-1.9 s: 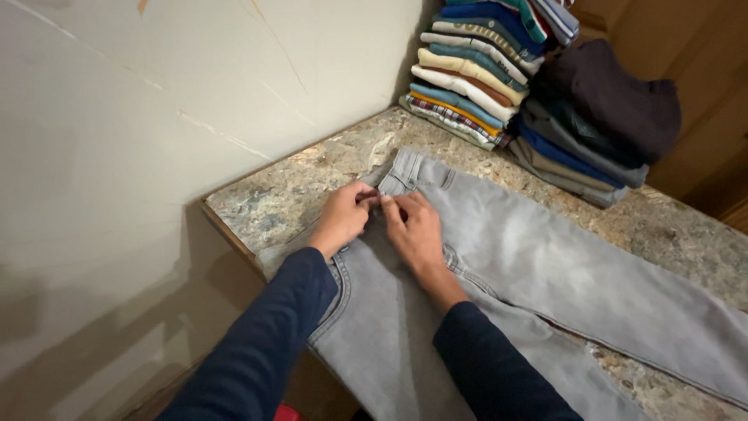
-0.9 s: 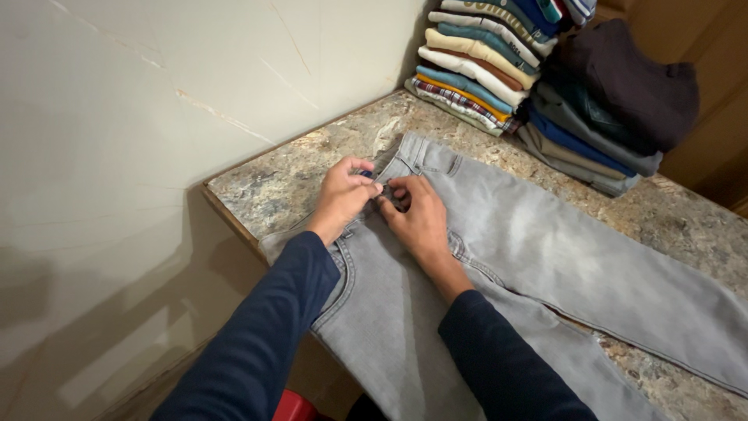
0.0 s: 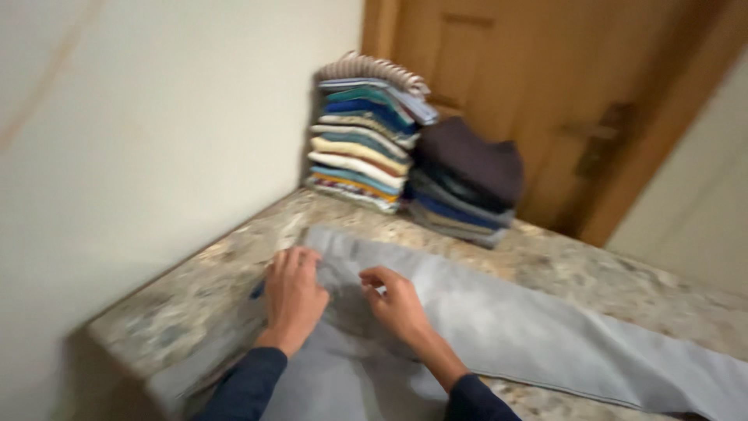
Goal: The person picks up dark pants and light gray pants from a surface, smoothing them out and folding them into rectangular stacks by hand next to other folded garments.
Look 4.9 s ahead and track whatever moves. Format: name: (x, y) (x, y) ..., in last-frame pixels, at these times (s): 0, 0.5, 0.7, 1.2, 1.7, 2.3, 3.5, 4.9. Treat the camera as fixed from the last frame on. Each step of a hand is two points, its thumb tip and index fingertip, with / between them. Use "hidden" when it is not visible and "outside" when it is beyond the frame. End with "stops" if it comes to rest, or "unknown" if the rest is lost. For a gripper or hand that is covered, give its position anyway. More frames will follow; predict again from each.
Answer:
left hand: (313, 286)/(312, 262) (531, 304)/(531, 291) (569, 333)/(554, 297) (565, 328)/(555, 299) (547, 331)/(532, 295) (468, 303)/(466, 276) (371, 261)/(369, 234) (403, 317)/(406, 285)
right hand: (369, 290)/(366, 275) (638, 315)/(638, 305) (710, 372)/(714, 353) (563, 321)/(570, 297) (673, 346)/(698, 336) (525, 319)/(546, 303) (504, 290)/(512, 272) (420, 325)/(424, 297)

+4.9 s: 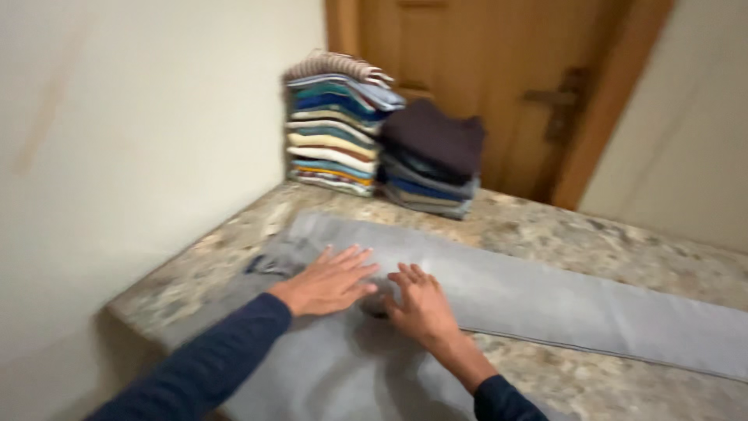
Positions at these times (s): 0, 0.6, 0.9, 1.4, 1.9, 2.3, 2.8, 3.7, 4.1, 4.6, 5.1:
light gray jeans: (485, 318) (485, 318) (485, 318) (456, 315) (482, 318) (472, 297) (468, 333) (434, 328) (408, 324) (390, 334) (421, 324)
left hand: (369, 291)/(375, 265) (189, 400)/(245, 324) (196, 381)/(253, 337) (206, 327)/(244, 316) (217, 282)/(231, 279) (291, 260)/(291, 249) (298, 267)/(297, 258) (358, 299)/(354, 270) (335, 282)/(334, 263) (459, 338)/(452, 325) (479, 289)/(469, 289)
right hand: (387, 298)/(392, 275) (254, 338)/(271, 309) (259, 343)/(274, 317) outside/(284, 352) (428, 304)/(430, 298) (417, 265)/(423, 270) (413, 275)/(428, 279) (447, 325)/(457, 331) (433, 355)/(444, 348) outside/(537, 415) outside

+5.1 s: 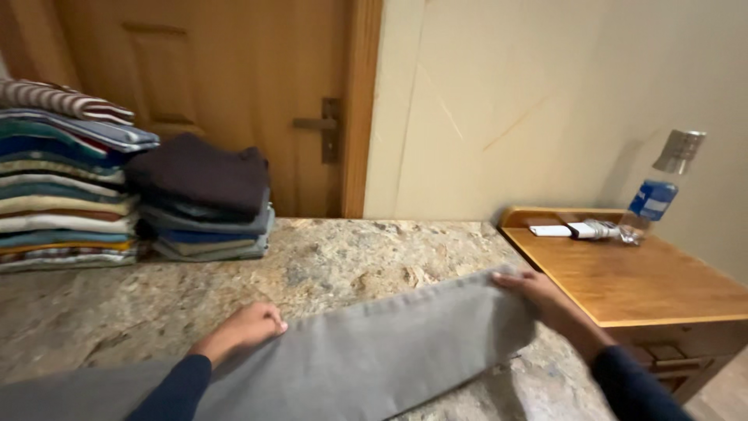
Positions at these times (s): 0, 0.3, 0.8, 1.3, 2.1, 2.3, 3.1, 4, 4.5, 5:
light gray jeans: (240, 392) (257, 370) (264, 393) (283, 401) outside (264, 418) outside stops
left hand: (287, 328)/(278, 332) (311, 326)/(301, 324) (321, 324)/(314, 323) (353, 320)/(348, 316) (37, 396)/(40, 375) (32, 374)/(30, 367) outside/(138, 384) outside/(232, 388) outside/(236, 392) (362, 408)/(352, 362)
right hand: (500, 282)/(503, 289) (488, 300)/(491, 306) (497, 310)/(511, 308) (554, 309)/(570, 301) (321, 348)/(321, 340) (336, 344)/(337, 341) (201, 415)/(227, 370) (273, 398)/(285, 362) (512, 349)/(521, 343) (392, 369)/(402, 334)

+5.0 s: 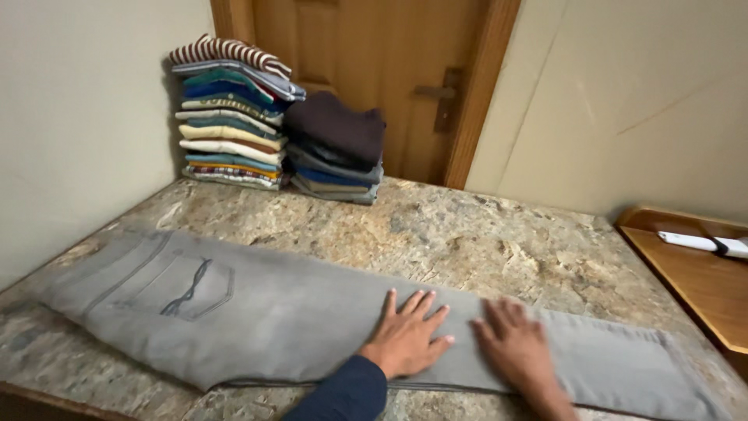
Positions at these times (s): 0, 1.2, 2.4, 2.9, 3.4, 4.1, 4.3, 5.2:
light gray jeans: (345, 327) (345, 327) (372, 331) (384, 251) (343, 277) (278, 299) (289, 297) (363, 340)
left hand: (448, 339)/(443, 306) (253, 301)/(250, 274) (241, 312)/(257, 272) (233, 239)/(248, 205) (141, 284)/(169, 262) (274, 273)/(275, 264) (355, 279)/(358, 260) (421, 338)/(418, 302)
right hand: (476, 325)/(490, 301) (350, 312)/(369, 284) (368, 315)/(383, 286) (399, 254)/(406, 239) (352, 317)/(355, 286) (464, 303)/(469, 278) (557, 330)/(558, 307) outside/(739, 401)

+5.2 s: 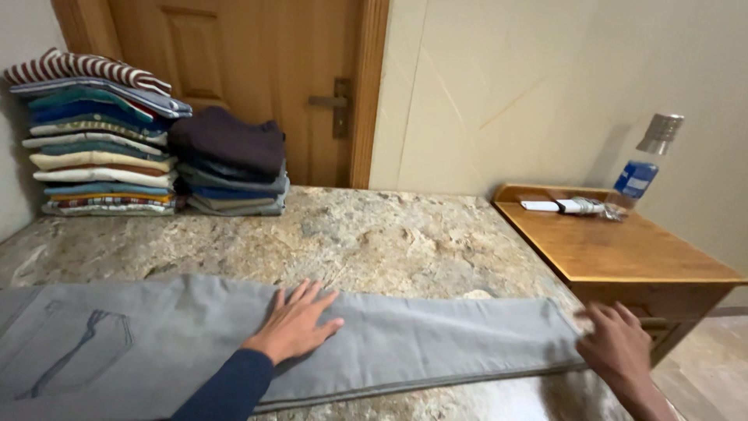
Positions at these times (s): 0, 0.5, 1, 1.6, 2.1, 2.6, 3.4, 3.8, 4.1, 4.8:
light gray jeans: (275, 343) (275, 343) (275, 343) (275, 343) (275, 343) (275, 343) (277, 329) (235, 348) stops
left hand: (339, 324)/(334, 292) (292, 321)/(283, 292) (275, 310)/(269, 282) (349, 323)/(345, 295) (338, 329)/(330, 301) (46, 383)/(60, 361) outside (60, 306)/(58, 278) (14, 346)/(11, 315) (186, 277)/(174, 265)
right hand: (587, 338)/(578, 314) (325, 331)/(341, 301) (489, 313)/(502, 296) (353, 325)/(361, 299) (515, 324)/(527, 308) (236, 355)/(242, 343) (159, 397)/(166, 384) (171, 325)/(170, 310) (178, 315)/(176, 304) (204, 293)/(208, 277)

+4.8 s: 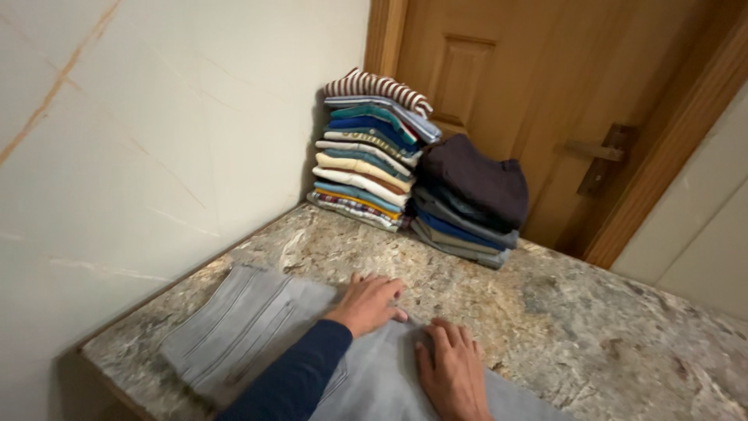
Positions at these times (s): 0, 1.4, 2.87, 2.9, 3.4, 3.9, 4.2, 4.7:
left hand: (405, 318)/(395, 298) (296, 324)/(303, 290) outside/(521, 387) outside/(521, 388) outside/(523, 385) (594, 412)/(576, 364) (462, 340)/(449, 310) (396, 309)/(394, 272)
right hand: (419, 347)/(427, 330) (476, 386)/(493, 366) outside/(532, 412) outside/(533, 412) outside outside/(684, 416) outside/(721, 413) (471, 359)/(489, 331)

